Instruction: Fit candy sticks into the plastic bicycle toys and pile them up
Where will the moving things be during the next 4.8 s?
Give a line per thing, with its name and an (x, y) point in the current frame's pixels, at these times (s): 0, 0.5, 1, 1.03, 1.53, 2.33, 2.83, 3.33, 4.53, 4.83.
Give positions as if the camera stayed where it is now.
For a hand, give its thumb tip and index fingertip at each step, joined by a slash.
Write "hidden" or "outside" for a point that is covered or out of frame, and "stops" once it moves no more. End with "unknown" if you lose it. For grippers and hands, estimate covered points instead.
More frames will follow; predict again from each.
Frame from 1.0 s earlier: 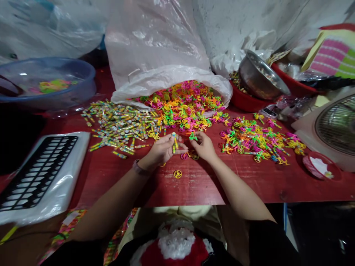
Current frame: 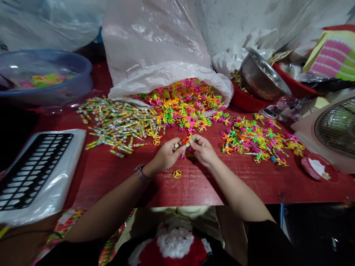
toy bicycle with pink and yellow wheels: (189, 155) (189, 155) (190, 142) (194, 134) (190, 144) (185, 145) hidden hidden hidden hidden
small bunch of candy sticks: (177, 146) (168, 134) (176, 136) (180, 138) (184, 144) (181, 146) hidden hidden hidden hidden
left hand: (188, 148)/(183, 150) (177, 135)/(176, 134) (179, 138)/(180, 140) (180, 139)/(182, 142) (186, 145)/(190, 147) (183, 145)/(185, 147) unknown
right hand: (189, 141)/(190, 143) (230, 121)/(239, 117) (186, 146)/(190, 147) (189, 142)/(191, 144) (191, 139)/(192, 142) (185, 142)/(192, 145) (235, 125)/(241, 120) (189, 142)/(192, 140) (185, 146)/(189, 147) (187, 144)/(189, 146)

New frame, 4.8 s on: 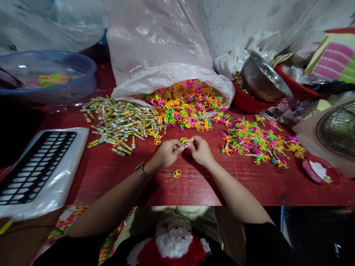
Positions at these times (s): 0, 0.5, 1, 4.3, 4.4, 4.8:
left hand: (184, 148)/(183, 151) (187, 149)/(184, 152) (187, 147)/(186, 150) (130, 142)/(128, 138) (134, 142)/(135, 137) (142, 144)/(141, 142)
right hand: (187, 144)/(190, 146) (189, 145)/(192, 146) (190, 145)/(192, 145) (197, 141)/(197, 135) (197, 140)/(197, 134) (198, 135)/(198, 134)

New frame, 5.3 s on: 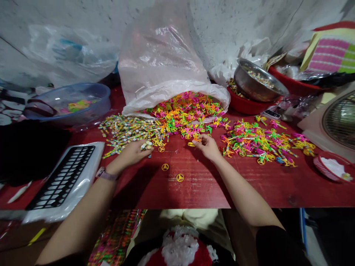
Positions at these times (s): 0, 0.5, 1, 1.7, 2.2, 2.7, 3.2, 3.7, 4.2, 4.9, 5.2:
orange toy bicycle with yellow wheels: (195, 142) (188, 147) (188, 152) (191, 145) (187, 148) (193, 140) hidden hidden hidden hidden hidden
yellow toy bicycle with lime wheels: hidden (206, 138) (206, 138) (206, 138) (206, 138) (205, 139) (204, 139) (185, 145) (186, 147) (185, 146) (255, 115)
handful of candy sticks: (147, 146) (171, 142) (173, 149) (176, 151) (175, 153) (175, 149) (175, 147) (174, 150) (174, 151) (175, 152) (173, 146)
left hand: (154, 148)/(151, 149) (183, 141)/(182, 141) (180, 144)/(182, 151) (186, 154)/(184, 153) (185, 156)/(181, 159) (185, 150)/(183, 149) (184, 148)/(179, 150) (184, 152)/(182, 153) (184, 153)/(181, 153) (183, 151)/(182, 152) (181, 145)/(176, 146)
right hand: (192, 141)/(197, 142) (187, 150)/(185, 149) (187, 155)/(191, 154) (191, 142)/(193, 144) (188, 144)/(192, 148) (202, 136)/(203, 140) (203, 142)/(206, 138) (188, 145)/(189, 144) (186, 146)/(191, 148) (189, 146)/(192, 147) (246, 122)/(252, 114)

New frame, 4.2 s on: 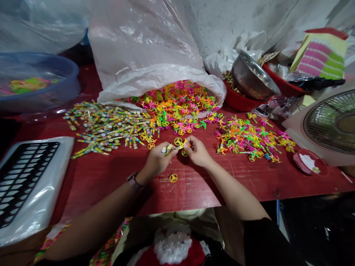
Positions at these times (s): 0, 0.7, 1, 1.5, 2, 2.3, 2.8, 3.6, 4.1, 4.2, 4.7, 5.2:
yellow toy bicycle with lime wheels: (181, 146) (181, 145) (257, 113) hidden hidden hidden hidden hidden hidden hidden hidden hidden
green toy bicycle with pink wheels: hidden hidden hidden (203, 135) (172, 164) stops
pink toy bicycle with green wheels: hidden hidden hidden hidden hidden (199, 133) (183, 143) (183, 149) (183, 143) (184, 146) (181, 146) (244, 119)
handful of candy sticks: (167, 149) (168, 150) (166, 144) (168, 147) (168, 147) (161, 141) (168, 148) (167, 152) (166, 152) (166, 152) (167, 152) (156, 139)
left hand: (179, 152)/(175, 151) (177, 149)/(175, 151) (176, 143)/(169, 143) (179, 146)/(172, 148) (178, 146)/(173, 149) (171, 139)/(167, 142) (182, 152)/(177, 152) (180, 153)/(177, 160) (180, 154)/(176, 159) (179, 153)/(175, 158) (179, 153)/(173, 159) (170, 137)/(163, 139)
right hand: (181, 144)/(186, 146) (184, 144)/(187, 145) (245, 120)/(252, 111) (202, 139)/(202, 138) (195, 133)/(194, 124) (199, 134)/(199, 132) (183, 143)/(184, 141) (183, 146)/(183, 147) (182, 146)/(184, 145) (184, 145)/(185, 145) (177, 148)/(184, 148) (239, 121)/(247, 115)

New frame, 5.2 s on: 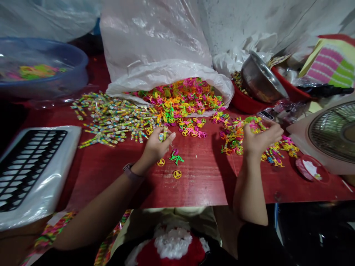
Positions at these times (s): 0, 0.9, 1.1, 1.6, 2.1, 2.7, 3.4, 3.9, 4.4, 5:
magenta toy bicycle: (199, 134) (188, 140) (190, 143) (191, 145) (192, 149) (184, 140) hidden hidden hidden hidden
yellow toy bicycle: hidden hidden hidden (196, 134) (196, 134) (196, 134) (195, 137) (184, 139) (187, 142) (187, 142)
handful of candy sticks: (164, 135) (176, 149) (176, 149) (174, 150) (175, 153) (173, 150) (170, 141) (174, 146) stops
left hand: (178, 134)/(170, 135) (188, 148)/(185, 149) (188, 148)/(185, 154) (187, 149)/(184, 156) (188, 152)/(186, 157) (184, 148)/(183, 151) (180, 140)/(178, 139) (183, 145)/(180, 146) (184, 147)/(182, 149) (184, 148)/(182, 148)
right hand: (247, 123)/(255, 118) (191, 139)/(189, 139) (193, 142)/(191, 142) (193, 144)/(193, 144) (193, 146)/(190, 146) (185, 140)/(186, 142) (191, 141)/(195, 136) (185, 144)/(185, 140) (190, 139)/(189, 141) (189, 140)/(189, 142)

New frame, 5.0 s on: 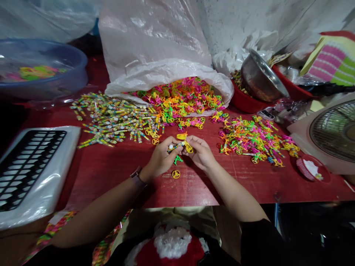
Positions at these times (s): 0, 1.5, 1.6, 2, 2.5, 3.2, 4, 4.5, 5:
green toy bicycle with pink wheels: (177, 160) (177, 160) (177, 160) (177, 160) (177, 160) (177, 160) (177, 160) (175, 158) (189, 145)
pink toy bicycle with yellow wheels: hidden (198, 137) (200, 136) (186, 152) (187, 146) (184, 150) (207, 129) hidden hidden
handful of candy sticks: (173, 148) hidden (169, 137) (179, 144) (182, 149) (184, 152) (199, 135) hidden hidden
right hand: (187, 139)/(187, 141) (198, 142)/(199, 136) (200, 139)/(202, 133) (186, 153)/(185, 144) (188, 145)/(185, 140) (186, 147)/(181, 144) (217, 133)/(213, 123) (170, 161)/(172, 151) (181, 147)/(182, 144)

